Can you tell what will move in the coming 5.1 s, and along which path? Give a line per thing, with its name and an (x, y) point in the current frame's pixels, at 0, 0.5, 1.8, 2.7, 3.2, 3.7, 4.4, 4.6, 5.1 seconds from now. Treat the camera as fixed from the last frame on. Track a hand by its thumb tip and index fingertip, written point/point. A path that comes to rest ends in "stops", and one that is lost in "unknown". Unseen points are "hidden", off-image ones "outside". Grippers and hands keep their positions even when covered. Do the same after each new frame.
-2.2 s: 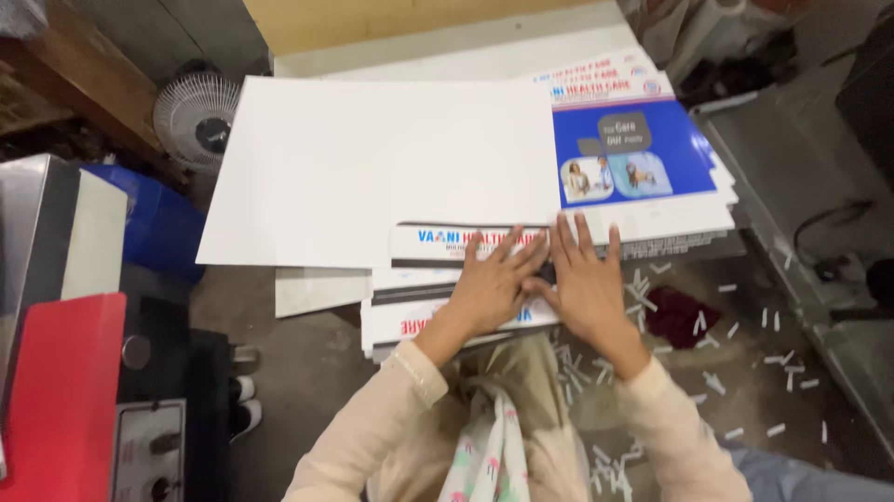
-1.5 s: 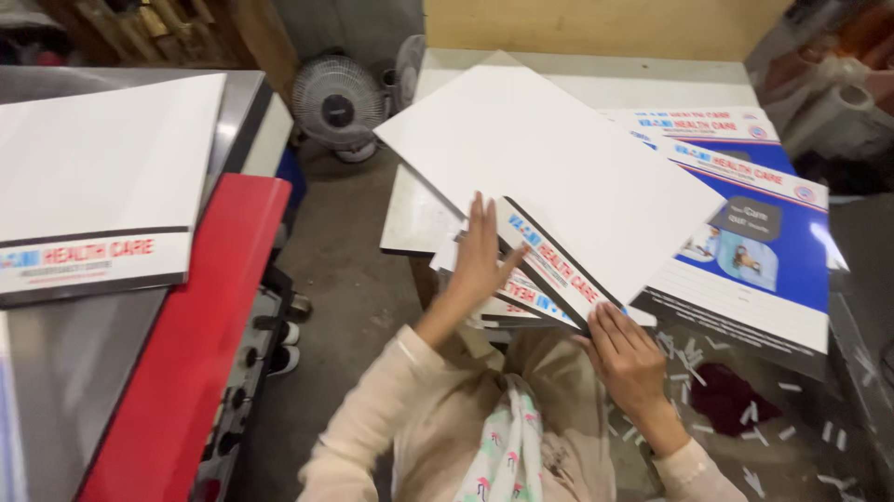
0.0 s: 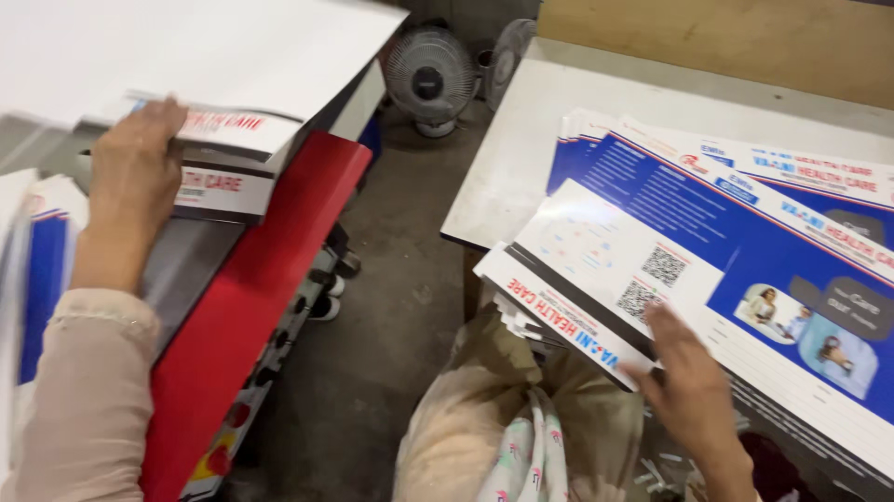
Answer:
printed health care folder: (196, 63) (221, 167) stops
printed health care folder: (726, 272) (731, 290) (587, 182) (655, 208) (820, 195) (756, 197) (755, 195) (757, 197) (755, 206)
left hand: (175, 135)/(182, 114) (433, 303)/(449, 293) (601, 257)/(607, 217) (578, 221)/(596, 221) (604, 135)/(617, 99) (596, 290)/(588, 282) (577, 316)/(593, 292) (592, 302)/(599, 291) (596, 307)/(598, 299)
right hand: (624, 364)/(650, 310) (653, 353)/(639, 337) (671, 292)/(688, 269) (735, 421)/(730, 398) (642, 322)/(621, 294) (609, 297)/(616, 286) (614, 296)/(618, 290) (624, 304)/(627, 291) (605, 297)/(605, 297)

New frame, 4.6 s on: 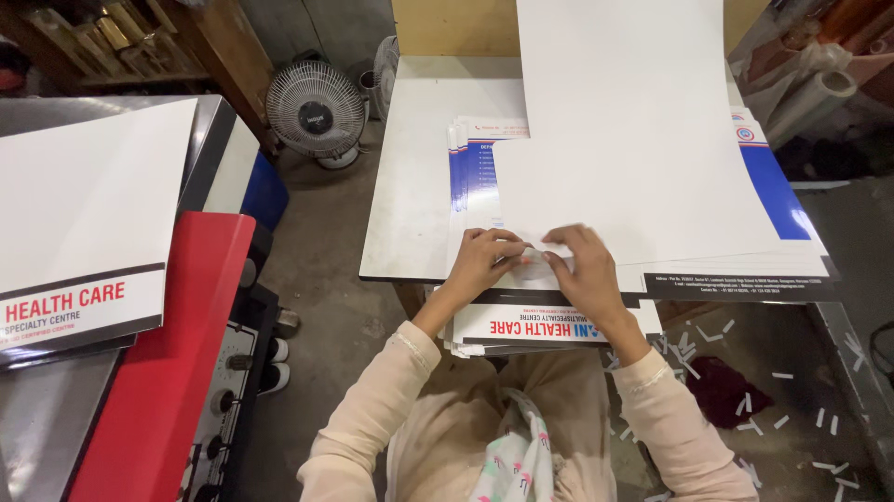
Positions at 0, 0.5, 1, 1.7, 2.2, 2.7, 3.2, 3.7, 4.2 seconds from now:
printed health care folder: (629, 132) (627, 141) (630, 147) (631, 149) (618, 148) (456, 189) (451, 190) (450, 203) (450, 198)
left hand: (525, 262)/(528, 251) (529, 265)/(528, 257) (530, 271)/(529, 259) (535, 265)/(527, 260) (541, 268)/(531, 270) (510, 272)/(499, 244) (502, 260)/(478, 223) (525, 274)/(527, 229) (571, 278)/(579, 243)
right hand: (550, 254)/(549, 241) (533, 253)/(534, 253) (532, 264)/(534, 262) (604, 264)/(617, 256) (559, 288)/(564, 283) (625, 300)/(631, 295) (556, 289)/(588, 240) (597, 233)/(594, 186) (596, 239)/(620, 181)

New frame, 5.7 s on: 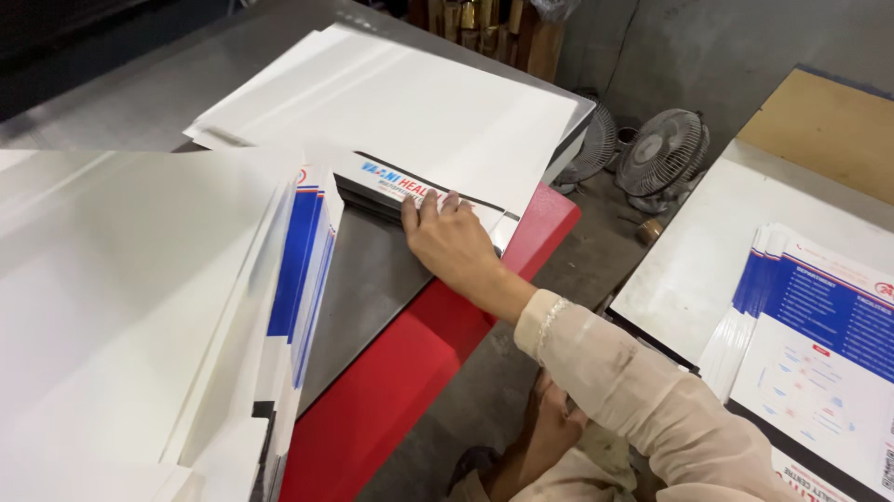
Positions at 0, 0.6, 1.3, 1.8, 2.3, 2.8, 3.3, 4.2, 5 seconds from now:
printed health care folder: (391, 119) (417, 152) (417, 152) (417, 152) (417, 152) (417, 152) hidden hidden hidden
printed health care folder: (831, 349) (831, 349) outside (887, 405) outside (762, 306) (755, 280) outside outside
left hand: (593, 400)/(592, 371) (641, 407)/(634, 367) (637, 429)/(649, 410) outside/(814, 456) outside (721, 411)/(737, 403) (832, 418)/(824, 372) (785, 315)/(830, 322) (745, 434)/(755, 420)
right hand: (426, 222)/(413, 189) outside/(749, 412) outside/(732, 441) outside outside outside/(862, 485) (802, 415)/(829, 403) outside (755, 443)/(781, 442)

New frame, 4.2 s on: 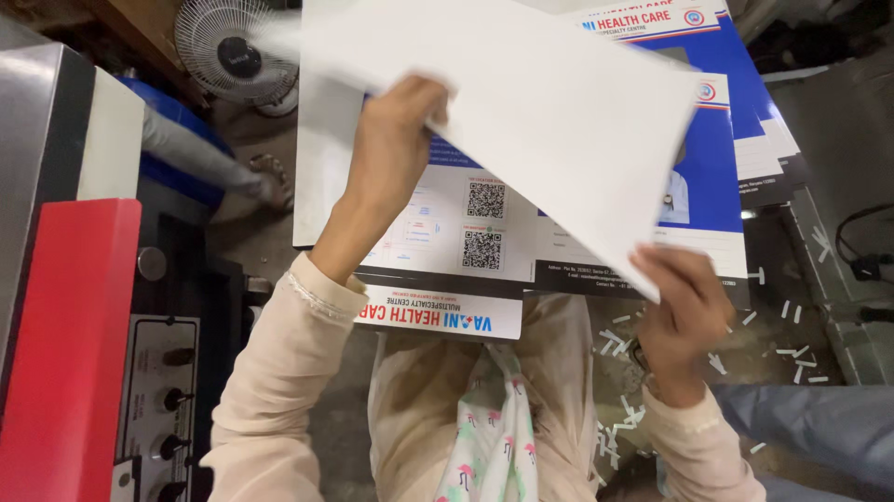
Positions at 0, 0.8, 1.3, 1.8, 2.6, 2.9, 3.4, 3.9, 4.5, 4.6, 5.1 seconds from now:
printed health care folder: (524, 119) (620, 99) (625, 92) (629, 101) (633, 106) (635, 104) (632, 107) (580, 116) (454, 109) (453, 113) (455, 121)
left hand: (418, 121)/(443, 104) (496, 222)/(495, 205) (498, 239)/(500, 181) (502, 226)/(516, 209) (507, 229)/(517, 211) (505, 228)/(518, 210) (512, 216)/(520, 203) (514, 233)/(522, 210) (504, 190)/(480, 148) (505, 193)/(478, 149) (502, 202)/(500, 152)
right hand: (652, 277)/(635, 255) (501, 225)/(516, 209) (517, 227)/(523, 216) (514, 218)/(515, 208) (513, 220)/(512, 211) (556, 222)/(565, 209) (568, 267)/(576, 256) (644, 292)/(653, 290) (629, 207)/(657, 205) (613, 203)/(662, 162) (566, 193)/(596, 120)

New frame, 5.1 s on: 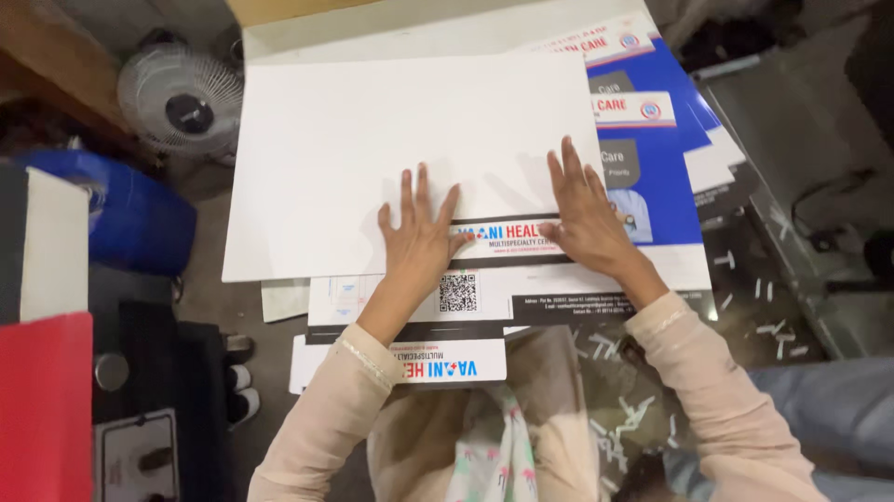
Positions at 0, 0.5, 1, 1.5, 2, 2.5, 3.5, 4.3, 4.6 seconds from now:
printed health care folder: (416, 165) (406, 162) (398, 163) (401, 159) (425, 175) (496, 121) (13, 314) stops
printed health care folder: (545, 286) (545, 286) (545, 286) (545, 286) (545, 286) (545, 286) (511, 193) (585, 128) (376, 151)
left hand: (473, 237)/(465, 187) (566, 250)/(582, 215) (554, 243)/(570, 210) (559, 251)/(567, 208) (548, 232)/(569, 195) (292, 166)/(311, 137) (382, 378)/(334, 299) (590, 206)/(582, 150) (476, 225)/(513, 183)
right hand: (535, 225)/(554, 149) (604, 169)/(635, 121) (612, 222)/(626, 188) (584, 216)/(597, 194) (628, 202)/(628, 215) (442, 303)/(415, 288) (482, 355)/(434, 256) (758, 190)/(718, 125) (557, 254)/(549, 241)

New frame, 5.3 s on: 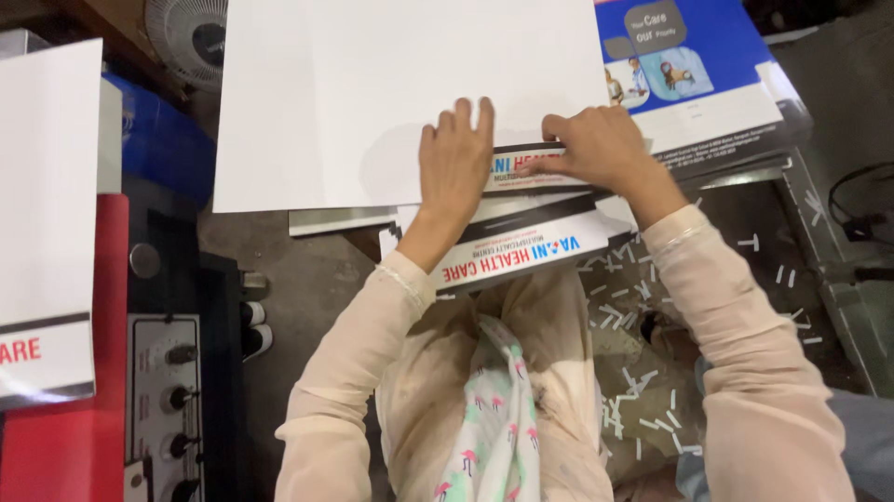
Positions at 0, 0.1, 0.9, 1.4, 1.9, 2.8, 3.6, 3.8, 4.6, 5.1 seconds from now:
printed health care folder: (412, 91) (412, 77) (492, 80) (642, 82) (622, 89) (622, 70) (619, 85) (620, 83) (623, 84) (613, 82)
left hand: (483, 140)/(483, 104) (507, 138)/(505, 97) (434, 145)/(450, 144) (462, 152)/(473, 129) (473, 217)/(467, 167) (503, 200)/(505, 184) (506, 209)/(509, 196) (504, 210)/(508, 196) (501, 197)/(502, 184) (516, 201)/(517, 192)
right hand: (524, 171)/(554, 139) (511, 164)/(529, 125) (617, 268)/(608, 251) (500, 225)/(480, 215) (496, 222)/(490, 193) (521, 199)/(520, 186) (512, 194)/(506, 187) (510, 195)/(508, 190) (549, 193)/(555, 184) (551, 232)/(558, 218)

